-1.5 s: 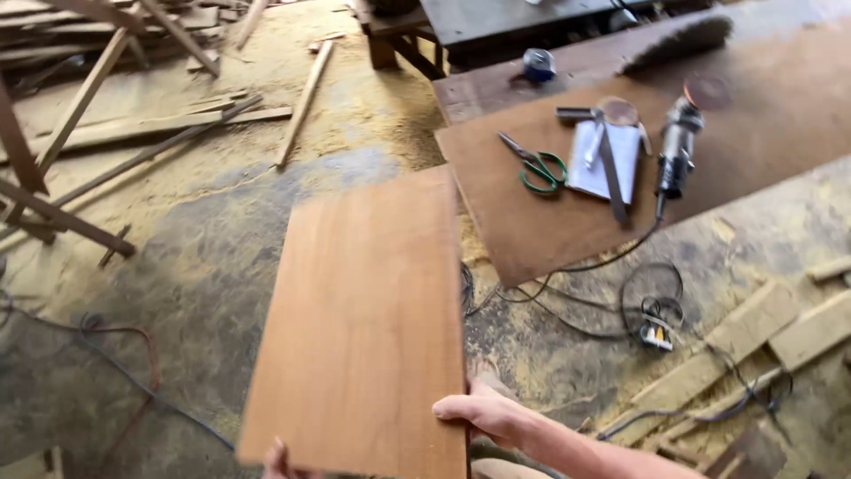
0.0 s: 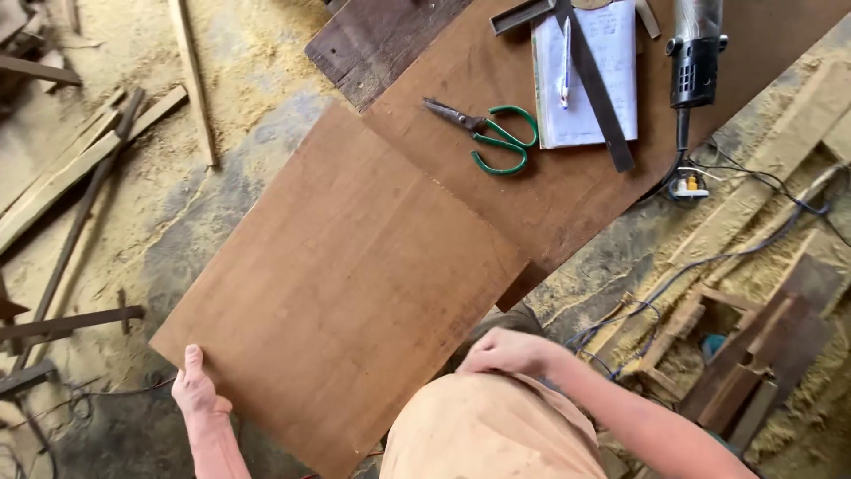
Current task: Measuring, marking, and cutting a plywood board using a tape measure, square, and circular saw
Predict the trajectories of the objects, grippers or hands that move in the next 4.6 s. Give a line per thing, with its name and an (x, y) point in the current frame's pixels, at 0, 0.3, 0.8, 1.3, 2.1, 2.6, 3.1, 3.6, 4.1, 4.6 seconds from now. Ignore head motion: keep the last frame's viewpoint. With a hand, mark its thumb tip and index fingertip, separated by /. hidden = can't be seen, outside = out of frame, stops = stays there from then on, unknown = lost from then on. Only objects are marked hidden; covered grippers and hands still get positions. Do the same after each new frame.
plywood board: (343, 290) (359, 271) (405, 240) (424, 207) (500, 135) (512, 103) (518, 141) (502, 160) (492, 123) (524, 100)
green-handled scissors: (484, 132) (484, 132) (520, 81) (553, 31) outside hidden hidden hidden outside outside
white paper notebook: (585, 76) (585, 76) (617, 32) outside outside hidden hidden hidden outside outside
metal try square: (586, 73) (586, 73) (624, 23) outside outside hidden hidden hidden outside outside
white pen: (565, 63) (565, 63) (607, 4) outside hidden hidden hidden hidden outside hidden
angle grinder with sanding pad: (695, 43) (695, 43) (702, 3) outside outside hidden hidden hidden outside outside
left hand: (193, 342)/(197, 345) (215, 312)/(214, 316) (262, 269)/(260, 276) (285, 233)/(281, 239) (353, 172)/(343, 173) (482, 297)/(450, 264) (452, 281)/(421, 249) (474, 315)/(462, 277) (443, 295)/(441, 287) (498, 204)/(469, 191)
right hand: (466, 362)/(461, 372) (487, 186)/(495, 163) (537, 94)/(538, 68) (572, 52)/(570, 20) outside unknown

